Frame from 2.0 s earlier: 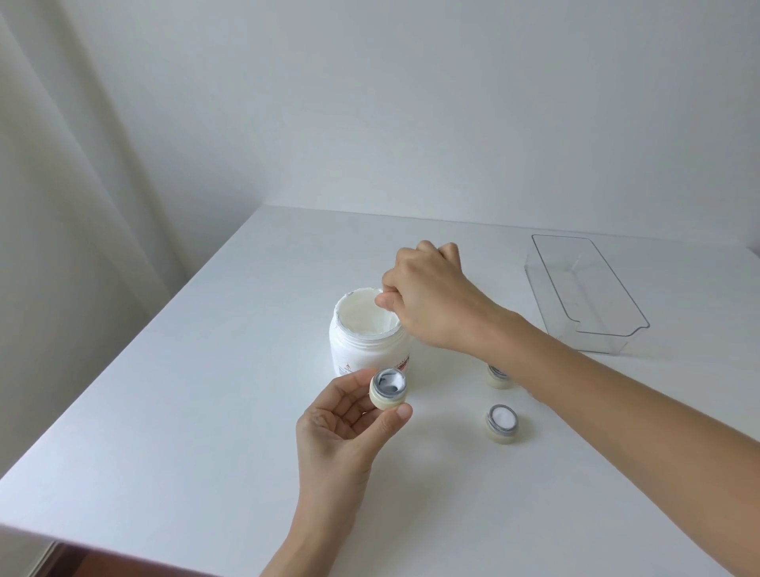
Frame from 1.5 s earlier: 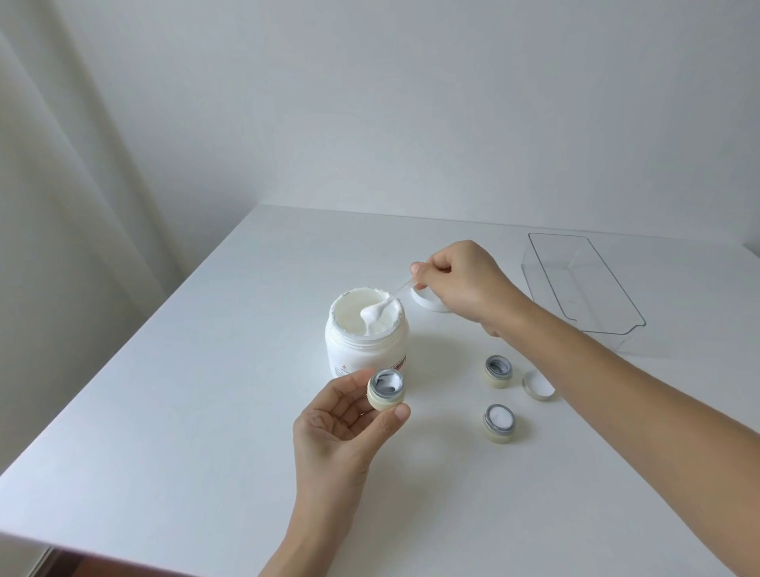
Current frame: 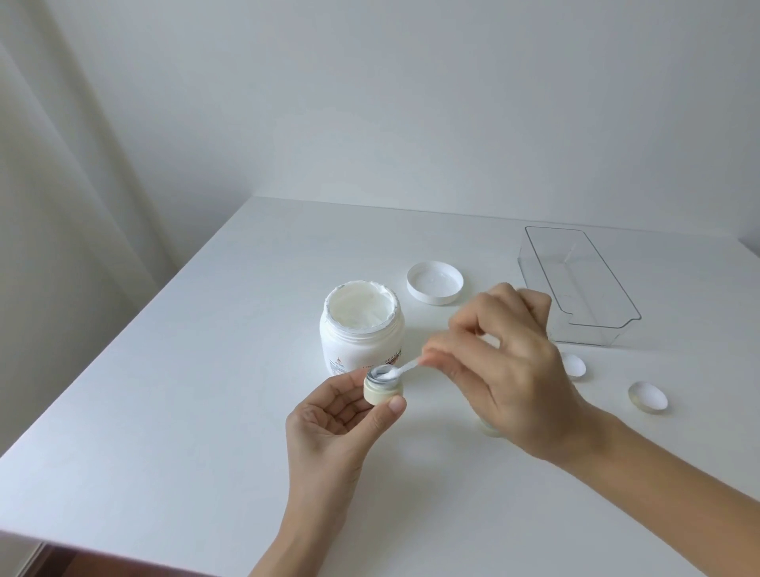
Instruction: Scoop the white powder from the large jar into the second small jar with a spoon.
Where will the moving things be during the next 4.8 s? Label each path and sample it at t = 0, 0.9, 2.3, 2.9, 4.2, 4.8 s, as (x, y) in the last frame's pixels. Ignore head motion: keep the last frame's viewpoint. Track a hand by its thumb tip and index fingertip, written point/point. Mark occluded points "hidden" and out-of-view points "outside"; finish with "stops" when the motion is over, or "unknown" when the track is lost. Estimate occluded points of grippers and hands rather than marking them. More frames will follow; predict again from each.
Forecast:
small translucent plastic spoon: (411, 365) (389, 293) (416, 305) (429, 348) (416, 295) (382, 313)
left hand: (401, 409)/(384, 374) (399, 408)/(379, 372) (401, 408)/(381, 372) (403, 409)/(382, 371) (402, 408)/(383, 374) (406, 401)/(397, 360)
right hand: (425, 332)/(435, 342) (410, 265)/(419, 277) (433, 273)/(435, 303) (451, 298)/(459, 331) (456, 264)/(457, 279) (363, 282)/(382, 299)

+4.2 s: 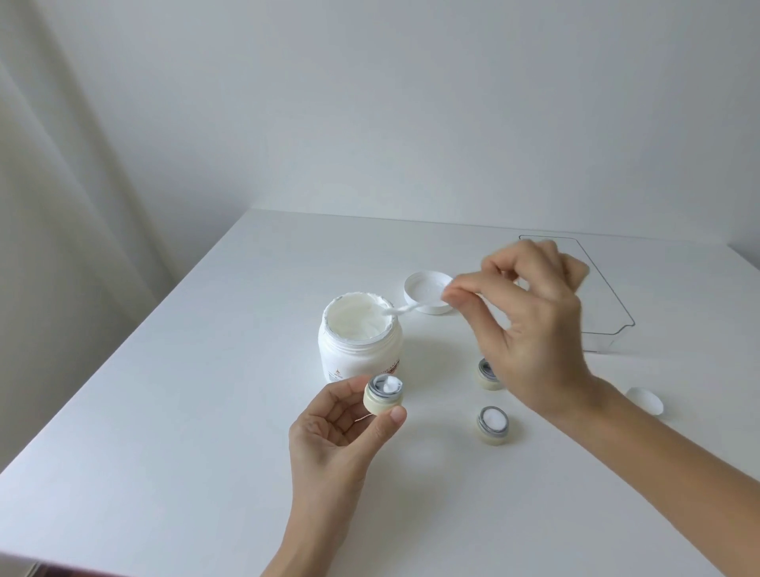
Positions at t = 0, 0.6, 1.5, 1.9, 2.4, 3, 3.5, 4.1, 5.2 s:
small translucent plastic spoon: (413, 307) (380, 324) (408, 307) (421, 357) (423, 350) (435, 383) (385, 304) (379, 320) (417, 351)
left hand: (401, 419)/(383, 385) (405, 412)/(395, 371) (402, 409)/(387, 373) (398, 412)/(383, 372) (394, 406)/(386, 373) (388, 403)/(386, 377) (390, 397)/(390, 371) (399, 403)/(393, 369) (391, 410)/(386, 374)
right hand: (452, 276)/(453, 290) (361, 294)/(380, 310) (428, 274)/(430, 304) (442, 315)/(450, 346) (452, 310)/(453, 330) (479, 367)/(478, 368) (397, 275)/(412, 287) (368, 287)/(391, 310) (433, 316)/(439, 350)

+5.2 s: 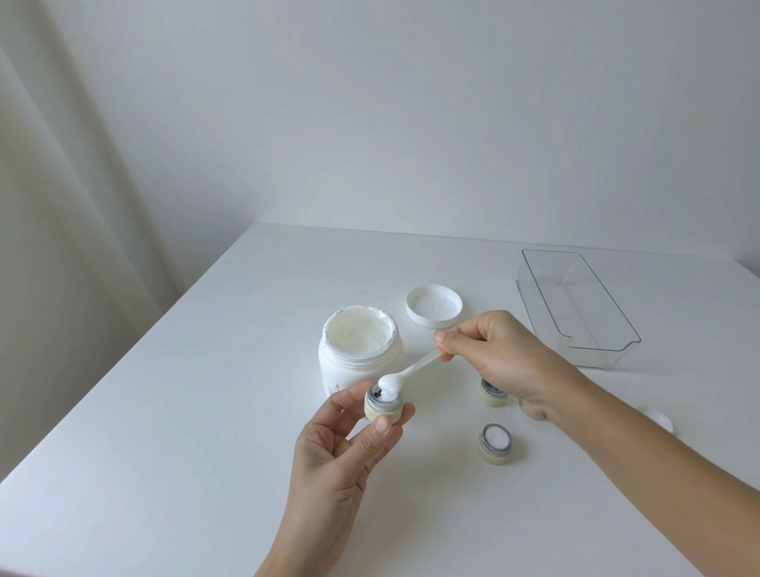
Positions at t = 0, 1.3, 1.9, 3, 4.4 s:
small translucent plastic spoon: (417, 365) (421, 394) (376, 325) (411, 314) (412, 395)
right hand: (434, 330)/(439, 365) (463, 380)/(461, 382) (378, 299)/(393, 306) (433, 293)/(432, 317) (440, 381)/(445, 382)

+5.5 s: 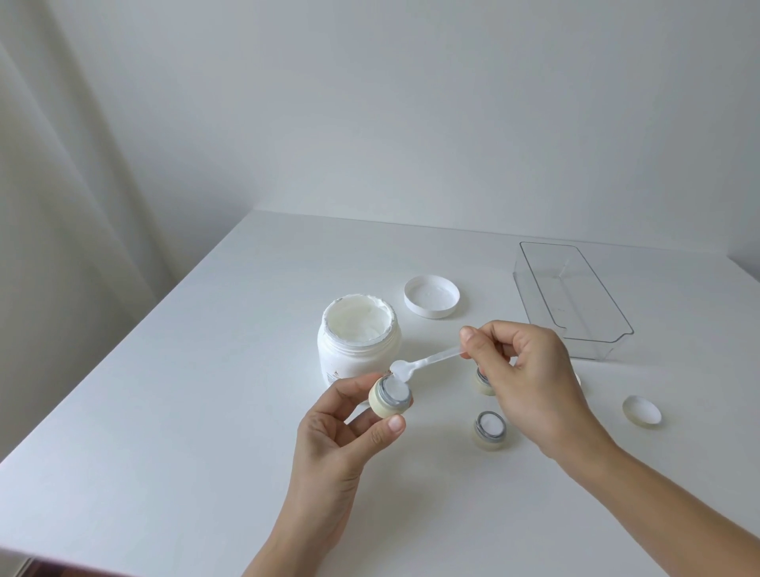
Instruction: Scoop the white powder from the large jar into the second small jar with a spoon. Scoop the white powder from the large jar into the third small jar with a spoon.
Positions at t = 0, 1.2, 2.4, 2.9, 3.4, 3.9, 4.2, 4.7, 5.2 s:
small translucent plastic spoon: (432, 359) (399, 324) (434, 351) (426, 370) (422, 379) (577, 359) (602, 377) (604, 379) (581, 368)
small cream jar with silver rim: (391, 396) (388, 390) (396, 397) (379, 395) (369, 397) (441, 415) (457, 426) stops
left hand: (404, 424)/(390, 383) (392, 412)/(383, 364) (405, 422)/(399, 372) (403, 423)/(374, 387) (391, 419)/(359, 395) (451, 436)/(447, 408) (462, 446)/(456, 413) (464, 365)/(467, 339) (491, 390)/(488, 366)
right hand: (462, 326)/(465, 364) (438, 314)/(419, 315) (458, 312)/(459, 336) (452, 334)/(454, 364) (448, 362)/(444, 388) (612, 370)/(580, 370) (637, 402)/(615, 399) (624, 410)/(623, 424) (626, 405)/(598, 401)

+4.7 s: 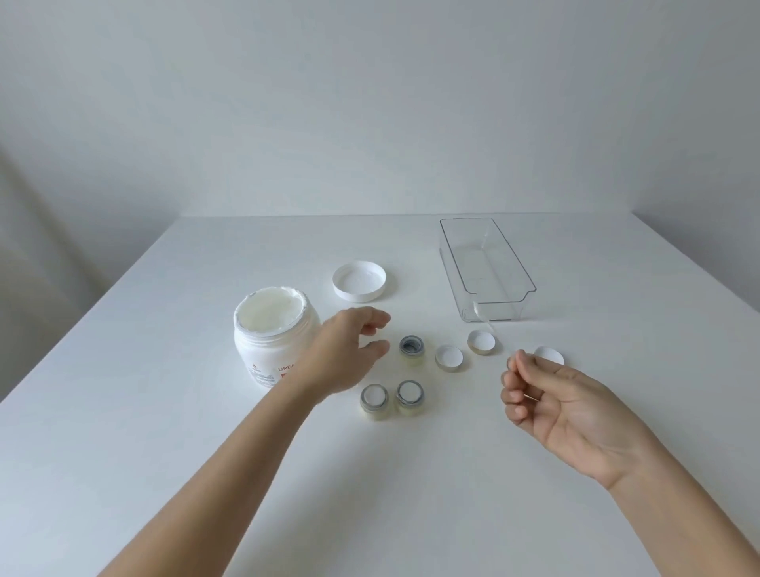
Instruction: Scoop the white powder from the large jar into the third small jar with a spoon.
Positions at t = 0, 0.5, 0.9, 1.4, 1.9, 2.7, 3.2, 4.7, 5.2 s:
small translucent plastic spoon: (494, 333) (472, 326) (407, 280) (274, 302) (282, 309) (306, 330) (301, 365) (272, 306) (288, 306)
small cream jar with silver rim: (411, 350) (408, 346) (332, 374) (303, 387) (290, 383) (277, 377) (280, 378) (286, 381) (286, 379)
left hand: (384, 342)/(387, 316) (414, 362)/(411, 340) (348, 395)/(337, 366) (325, 409)/(310, 370) (315, 402)/(298, 367) (300, 396)/(280, 365) (303, 396)/(283, 366) (310, 400)/(292, 366) (309, 400)/(291, 367)
right hand: (512, 358)/(511, 371) (507, 353)/(490, 354) (441, 278)/(434, 291) (268, 271)/(280, 276) (283, 275)/(313, 290) (325, 290)/(332, 319) (337, 331)/(330, 345) (264, 259)/(285, 274) (293, 266)/(310, 269)

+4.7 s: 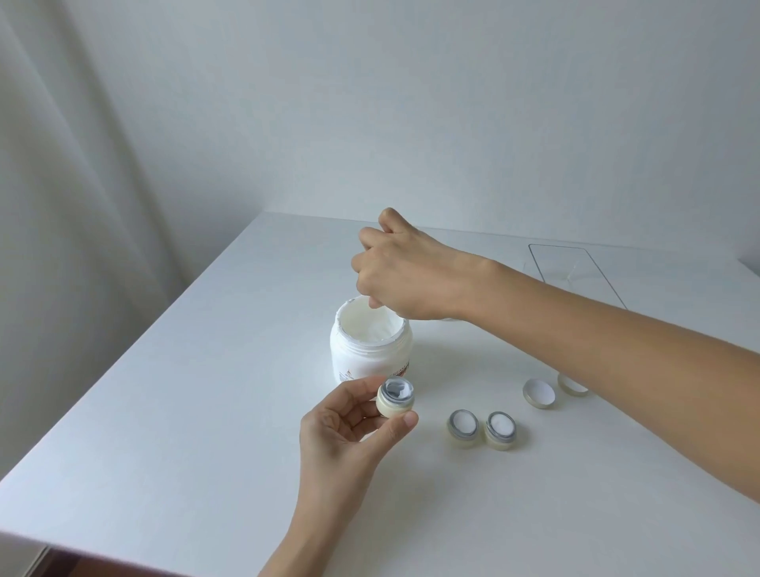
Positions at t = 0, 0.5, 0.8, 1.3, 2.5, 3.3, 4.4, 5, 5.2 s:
small translucent plastic spoon: (376, 316) (388, 318) (395, 299) (420, 337) (442, 353) (385, 322) (412, 353) (415, 356) (410, 378)
right hand: (372, 268)/(396, 287) (395, 278)/(417, 285) (410, 271)/(423, 292) (439, 301)/(445, 332) (480, 323)/(486, 334) (375, 288)/(404, 305) (428, 314)/(442, 350) (430, 315)/(441, 337) (440, 350)/(448, 363)

